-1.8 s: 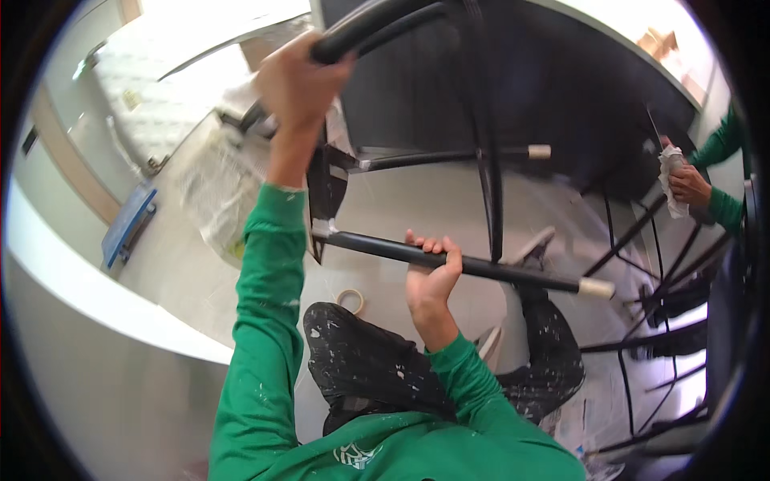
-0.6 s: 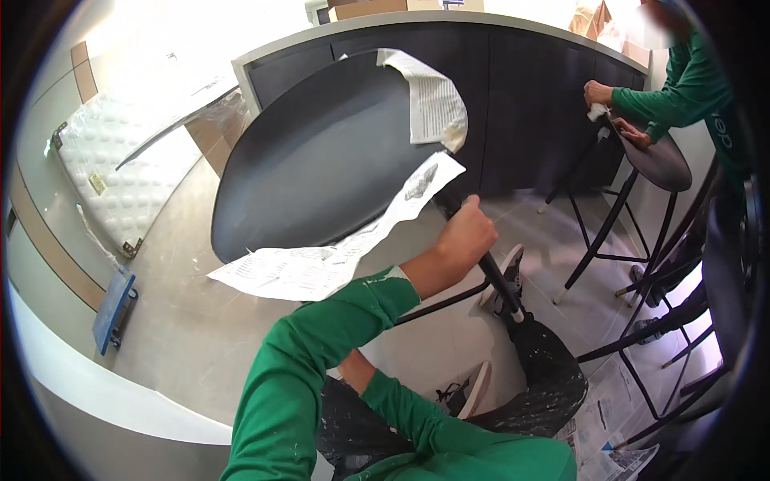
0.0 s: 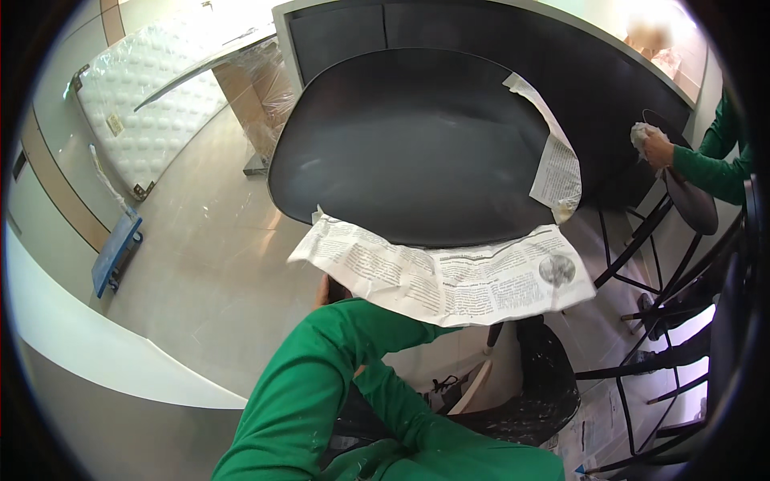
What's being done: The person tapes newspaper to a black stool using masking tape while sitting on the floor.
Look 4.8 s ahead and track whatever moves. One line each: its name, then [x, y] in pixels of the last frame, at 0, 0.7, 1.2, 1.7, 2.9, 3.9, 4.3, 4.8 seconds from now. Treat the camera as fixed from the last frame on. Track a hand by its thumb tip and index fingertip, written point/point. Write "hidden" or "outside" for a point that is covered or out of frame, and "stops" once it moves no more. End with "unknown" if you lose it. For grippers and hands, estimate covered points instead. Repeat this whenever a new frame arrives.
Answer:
newspaper sheet with green photo: [439, 279] [448, 279] [439, 195] [433, 189] [436, 194] [435, 201] stops
masking tape roll: [329, 354] [329, 354] [329, 354] [329, 354] [329, 354] [329, 329] [303, 300] [407, 353]
left hand: [522, 290]/[524, 291] [337, 278]/[300, 247] [351, 160]/[356, 165] [347, 162]/[335, 144] [449, 230]/[420, 146] [320, 316]/[321, 312] [286, 300]/[283, 295] [372, 361]/[375, 335]
right hand: [356, 296]/[347, 300] [549, 311]/[561, 292] [533, 186]/[537, 176] [520, 173]/[524, 149] [461, 232]/[470, 170] [476, 318]/[489, 232] [355, 387]/[360, 341] [395, 394]/[399, 375]

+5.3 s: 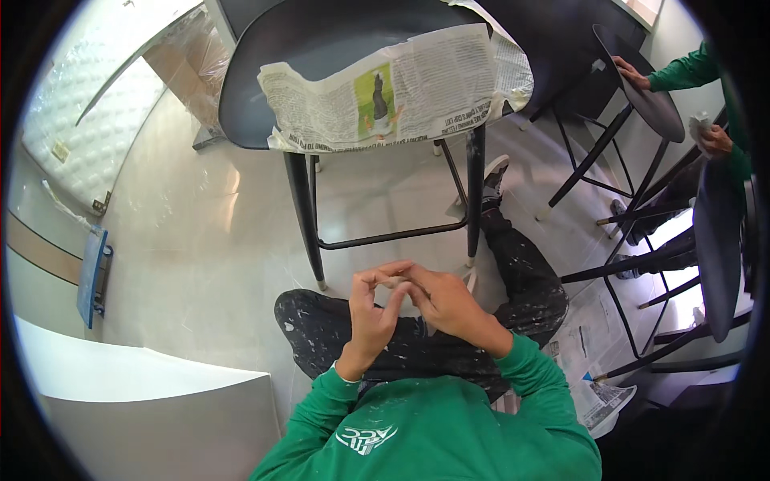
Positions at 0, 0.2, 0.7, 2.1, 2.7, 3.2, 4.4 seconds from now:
newspaper sheet with green photo: [383, 99] [383, 99] [383, 99] [383, 99] [381, 105] [389, 99] [398, 102]
masking tape roll: [411, 292] [427, 273] [423, 271] [417, 277] stops
piece of masking tape: hidden [391, 272] [362, 260] [447, 184] [388, 67] [291, 73] [294, 77]
left hand: [408, 284]/[389, 277] [406, 275]/[383, 269] [358, 262]/[352, 260] [363, 182]/[334, 114] [386, 149]/[364, 88] [396, 150]/[365, 89] [403, 145]/[353, 84]
right hand: [411, 286]/[404, 270] [414, 279]/[413, 271] [404, 277]/[400, 257] [464, 167]/[466, 154] [401, 54]/[404, 61] [304, 60]/[314, 56] [303, 82]/[315, 74]

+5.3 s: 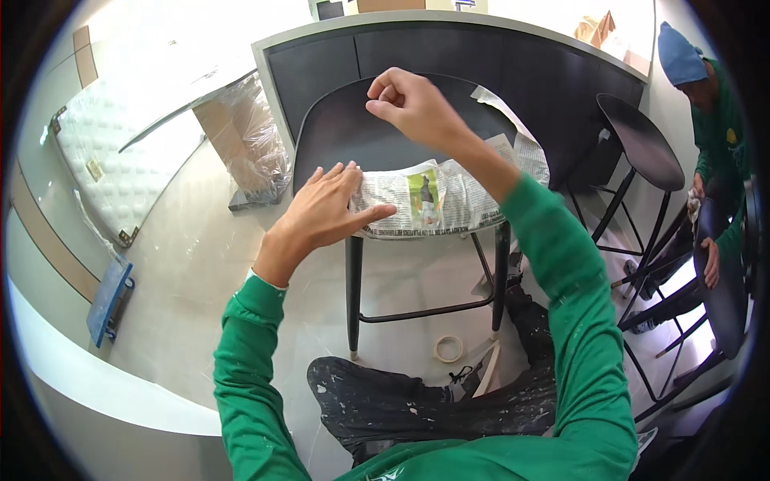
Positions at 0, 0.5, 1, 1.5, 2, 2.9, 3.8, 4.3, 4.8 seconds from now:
piece of masking tape: hidden hidden hidden [434, 345] [412, 337] [552, 234] [498, 156] [497, 160] [497, 151]
left hand: [394, 208]/[354, 176] [421, 343]/[421, 323] [427, 345]/[425, 336] [438, 343]/[433, 341] [414, 331]/[410, 333] [519, 233]/[525, 220] [517, 207]/[493, 167] [517, 207]/[492, 162] [507, 177]/[488, 157]
right hand: [376, 119]/[380, 112] [455, 366]/[452, 357] [445, 366]/[445, 358] [439, 347]/[437, 343] [436, 355]/[436, 349] [541, 237]/[546, 230] [499, 155]/[495, 144] [499, 162]/[494, 146] [470, 112]/[464, 91]

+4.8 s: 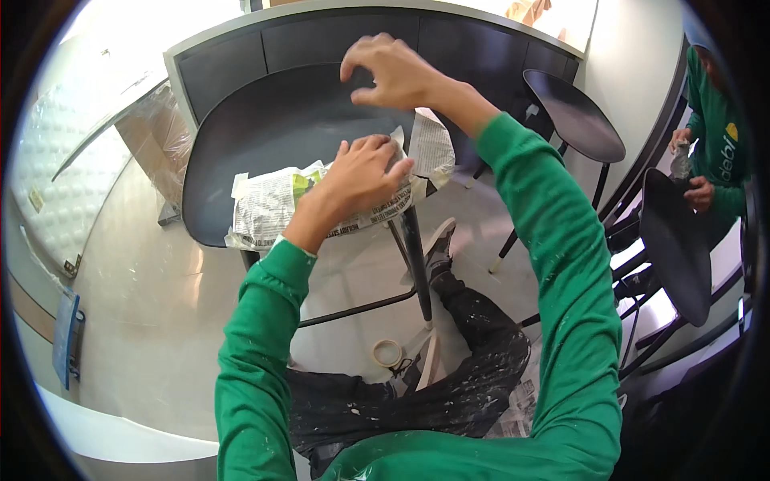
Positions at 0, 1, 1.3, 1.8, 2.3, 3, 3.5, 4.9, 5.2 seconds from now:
newspaper sheet with green photo: [319, 195] [357, 198] [357, 198] [357, 198] [357, 198] [357, 198] [357, 198] [385, 187] [378, 179]
masking tape roll: [387, 352] [382, 355] [391, 337] [446, 294] [449, 306] [465, 227] [457, 232] hidden hidden
left hand: [409, 164]/[391, 144] [423, 214]/[421, 157] [394, 288]/[394, 256] [424, 281]/[427, 258] [423, 272]/[428, 270] [396, 145]/[386, 149] [400, 151]/[389, 152] [411, 183]/[414, 170] [409, 179]/[406, 166]
right hand: [364, 98]/[356, 76] [395, 363]/[391, 356] [405, 354]/[404, 344] [465, 330]/[466, 318] [468, 339]/[471, 327] [453, 225]/[452, 195] [448, 230]/[447, 205] [434, 198]/[432, 199] [436, 199]/[436, 198]

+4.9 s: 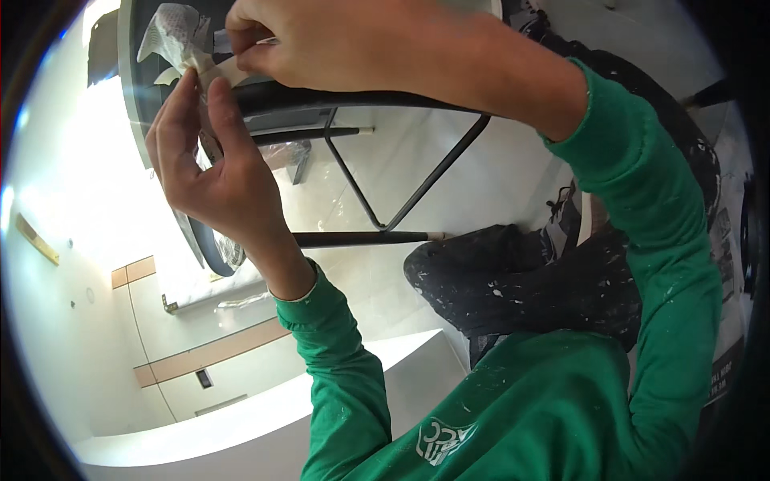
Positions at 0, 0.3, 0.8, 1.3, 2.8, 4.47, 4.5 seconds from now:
newspaper sheet with green photo: [207, 138] [209, 126] [205, 128] [212, 140] [207, 221] stops
masking tape roll: hidden hidden [276, 12] [402, 1] [298, 97] [263, 43] [264, 43]
left hand: [220, 86]/[200, 77] [223, 77]/[198, 84] [218, 83]/[197, 89] [232, 101]/[184, 92] [195, 107]/[210, 111] [240, 87]/[221, 85] [240, 86]/[221, 85]
right hand: [253, 56]/[275, 42] [250, 57]/[266, 43] [261, 93]/[245, 80] [381, 65]/[357, 35] [290, 104]/[271, 74] [259, 86]/[268, 85] [259, 86]/[265, 86]

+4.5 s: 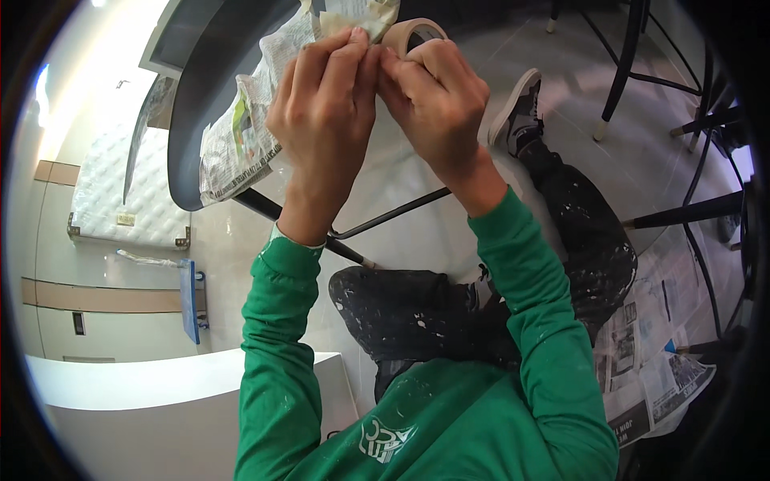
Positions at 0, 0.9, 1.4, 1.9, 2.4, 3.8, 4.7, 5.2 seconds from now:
newspaper sheet with green photo: [249, 126] [240, 123] [231, 124] [245, 121] [276, 115] [292, 105] stops
masking tape roll: [414, 41] [508, 186] [522, 210] [522, 226] [519, 237] [506, 241] [468, 237] [488, 237]
left hand: [374, 51]/[366, 39] [391, 83]/[333, 12] [339, 33]/outside [376, 55]/[344, 6] [346, 9]/outside outside [443, 220]/[439, 215] [461, 227]/[442, 222]
right hand: [379, 62]/[391, 67] [501, 193]/[508, 197] [525, 204]/[538, 210] [530, 220]/[543, 227] [530, 226]/[543, 234] [528, 216]/[536, 209] [472, 241]/[474, 231] [463, 245]/[465, 237]

